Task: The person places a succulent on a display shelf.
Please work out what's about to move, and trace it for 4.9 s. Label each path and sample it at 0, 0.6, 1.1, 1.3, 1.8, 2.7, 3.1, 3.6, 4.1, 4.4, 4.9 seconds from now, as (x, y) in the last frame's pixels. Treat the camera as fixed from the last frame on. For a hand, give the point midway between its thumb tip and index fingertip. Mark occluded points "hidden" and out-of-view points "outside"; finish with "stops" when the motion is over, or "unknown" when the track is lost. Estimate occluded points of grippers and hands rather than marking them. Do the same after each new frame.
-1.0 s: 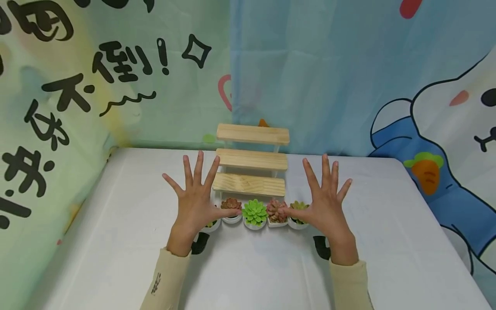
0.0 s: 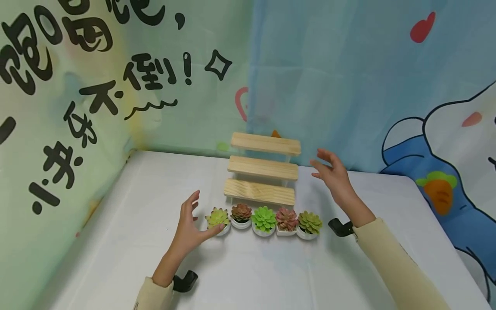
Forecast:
pale yellow-green succulent in round white pot: (219, 221) (219, 221) (218, 222) (218, 221) (218, 221) (219, 209) (227, 195) (229, 165) (235, 134) (242, 130) (250, 131)
left hand: (229, 203) (236, 215) (238, 217) (238, 217) (238, 217) (238, 206) (243, 193) (246, 166) (253, 138) (259, 135) (267, 134)
right hand: (327, 154) (312, 146) (308, 146) (308, 145) (308, 145) (308, 146) stops

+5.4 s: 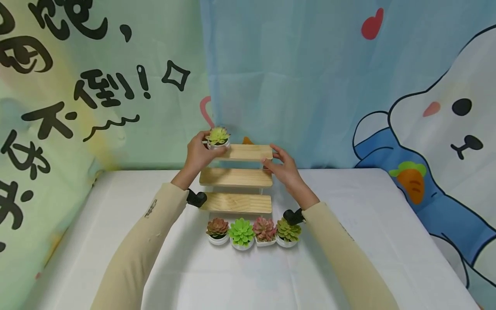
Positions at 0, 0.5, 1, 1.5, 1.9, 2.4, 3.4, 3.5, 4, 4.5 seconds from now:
reddish-brown succulent in round white pot: (218, 231) (218, 231) (218, 231) (218, 231) (218, 231) (218, 231) (215, 228) (215, 226) (213, 216) (218, 194)
left hand: (237, 141) (235, 144) (231, 158) (230, 184) (228, 199) (236, 219) (237, 222) (236, 221) (235, 211) (240, 190)

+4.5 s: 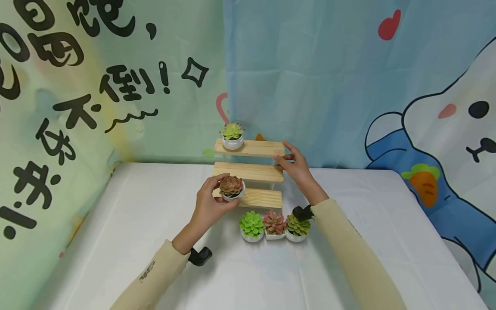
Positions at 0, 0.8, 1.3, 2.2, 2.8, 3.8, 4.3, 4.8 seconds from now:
reddish-brown succulent in round white pot: (232, 188) (245, 164) (256, 149) (267, 137) stops
left hand: (252, 185) (265, 162) (275, 150) (284, 138) (283, 138) (280, 137) (269, 146) (263, 166)

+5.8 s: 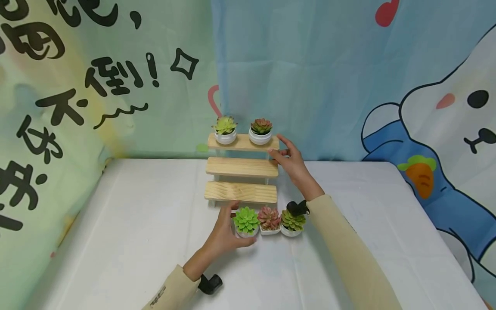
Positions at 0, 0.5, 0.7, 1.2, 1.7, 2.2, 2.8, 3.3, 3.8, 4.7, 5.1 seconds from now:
bright green succulent in round white pot: (246, 221) (246, 222) (246, 221) (244, 223) (235, 213) (229, 196) (222, 168) (220, 157) stops
left hand: (264, 214) (264, 219) (264, 219) (262, 220) (256, 211) (249, 195) (243, 169) (242, 160) (242, 160) (238, 158) (235, 165)

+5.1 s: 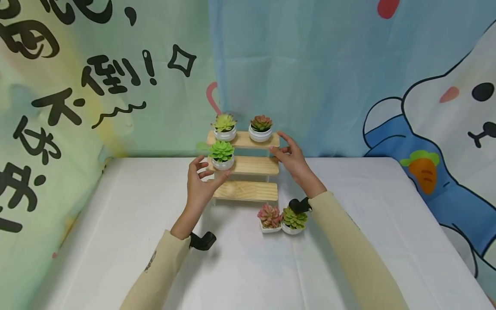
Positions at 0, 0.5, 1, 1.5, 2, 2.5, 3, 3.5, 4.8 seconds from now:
pink succulent in square white pot: (270, 218) (270, 218) (270, 218) (269, 217) (268, 217) (259, 213) (254, 193) (257, 173) (261, 158)
left hand: (236, 163) (270, 198) (281, 214) (285, 213) (283, 213) (275, 210) (272, 191) (274, 171) (277, 156)

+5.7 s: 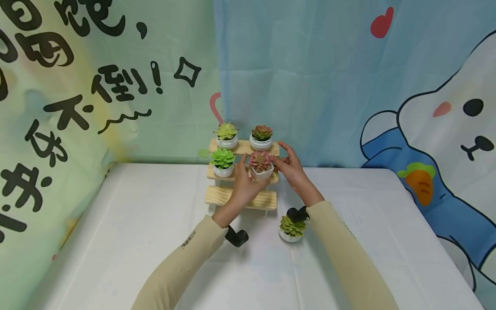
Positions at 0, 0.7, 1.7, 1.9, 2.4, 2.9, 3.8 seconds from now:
olive green succulent in round white pot: (291, 227) (291, 227) (291, 227) (291, 227) (292, 226) (288, 227) (265, 218)
left hand: (273, 164) (275, 182) (298, 218) (303, 220) (305, 222) (302, 223) (281, 213)

